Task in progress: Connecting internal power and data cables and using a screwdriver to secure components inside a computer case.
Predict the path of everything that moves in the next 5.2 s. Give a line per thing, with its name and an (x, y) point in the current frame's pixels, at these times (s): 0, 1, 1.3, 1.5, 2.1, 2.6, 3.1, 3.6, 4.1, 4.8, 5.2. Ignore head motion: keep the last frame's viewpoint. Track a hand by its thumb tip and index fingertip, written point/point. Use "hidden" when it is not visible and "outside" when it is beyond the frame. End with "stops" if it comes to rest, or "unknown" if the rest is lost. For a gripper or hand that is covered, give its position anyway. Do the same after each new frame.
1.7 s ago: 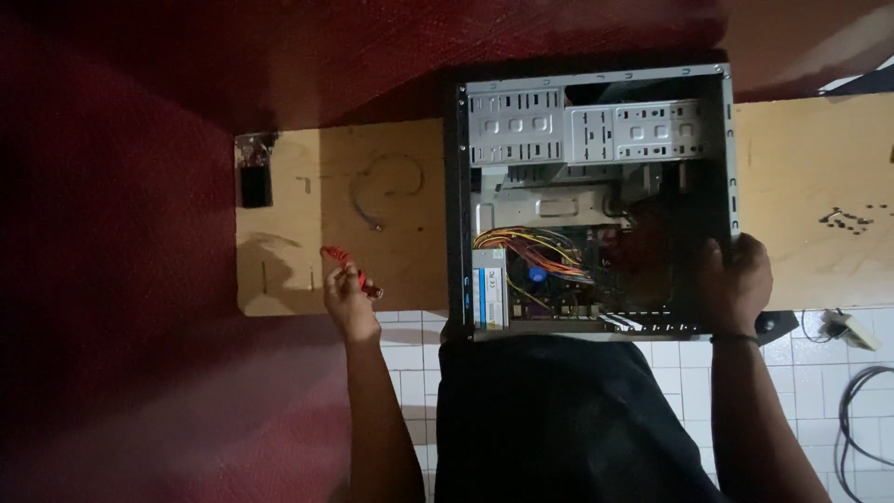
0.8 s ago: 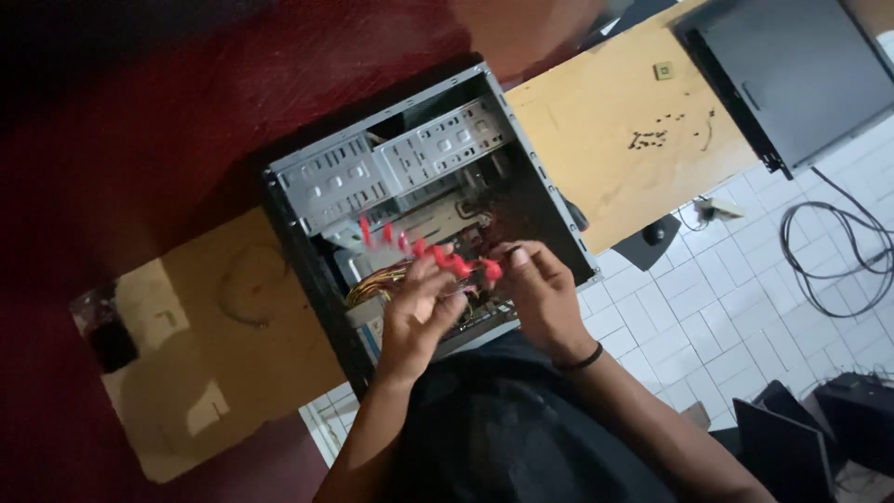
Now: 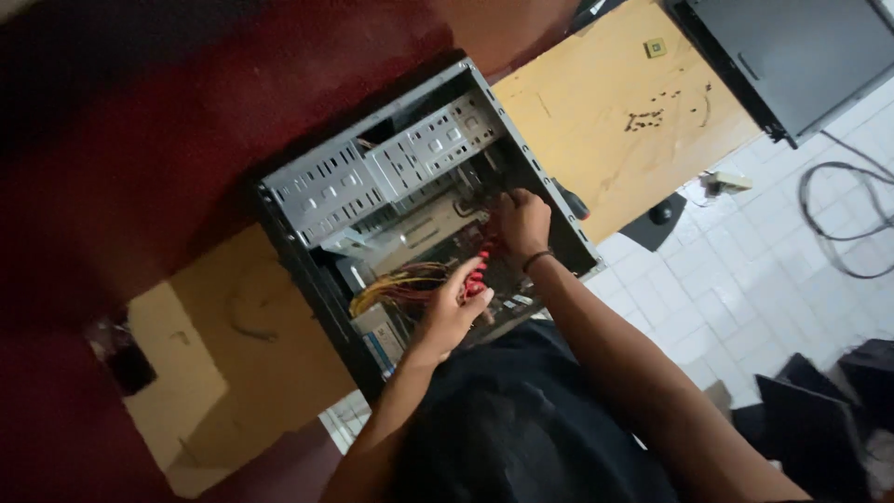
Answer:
left hand: (488, 291)/(478, 259) (468, 281)/(473, 257) (465, 281)/(472, 258) (466, 282)/(473, 258) (469, 283)/(477, 261) (473, 292)/(483, 274) (477, 289)/(484, 270) (471, 287)/(483, 269) stops
right hand: (502, 194)/(503, 195) (498, 200)/(500, 206) (498, 196)/(499, 202) (498, 199)/(500, 199) (513, 196)/(511, 205) (506, 204)/(506, 210) (496, 210)/(500, 212) (475, 205)/(483, 204) (493, 202)/(501, 202) (490, 211)/(498, 209) (480, 201)/(495, 190)

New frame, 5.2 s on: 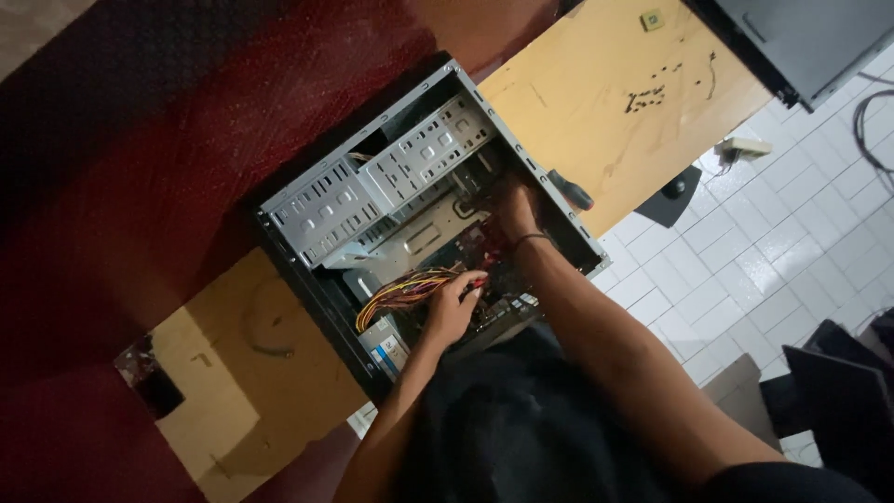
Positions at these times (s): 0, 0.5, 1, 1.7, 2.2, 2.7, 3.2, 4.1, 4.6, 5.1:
right hand: (484, 199)/(498, 185) (499, 204)/(506, 203) (508, 211)/(505, 204) (490, 205)/(490, 194) (482, 204)/(505, 205) (499, 198)/(504, 209) (495, 204)/(504, 191) (494, 213)/(492, 200) (507, 206)/(509, 206) (501, 181)/(505, 180)

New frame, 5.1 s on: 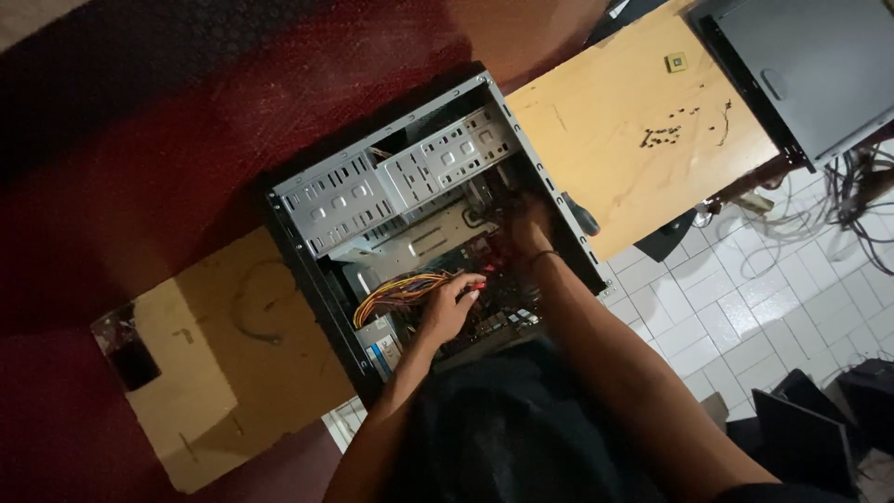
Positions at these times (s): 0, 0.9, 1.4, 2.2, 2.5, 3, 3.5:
right hand: (509, 196)/(511, 195) (497, 224)/(510, 219) (515, 218)/(522, 213) (496, 218)/(508, 217) (499, 214)/(506, 220) (524, 206)/(519, 200) (520, 202)/(516, 198)

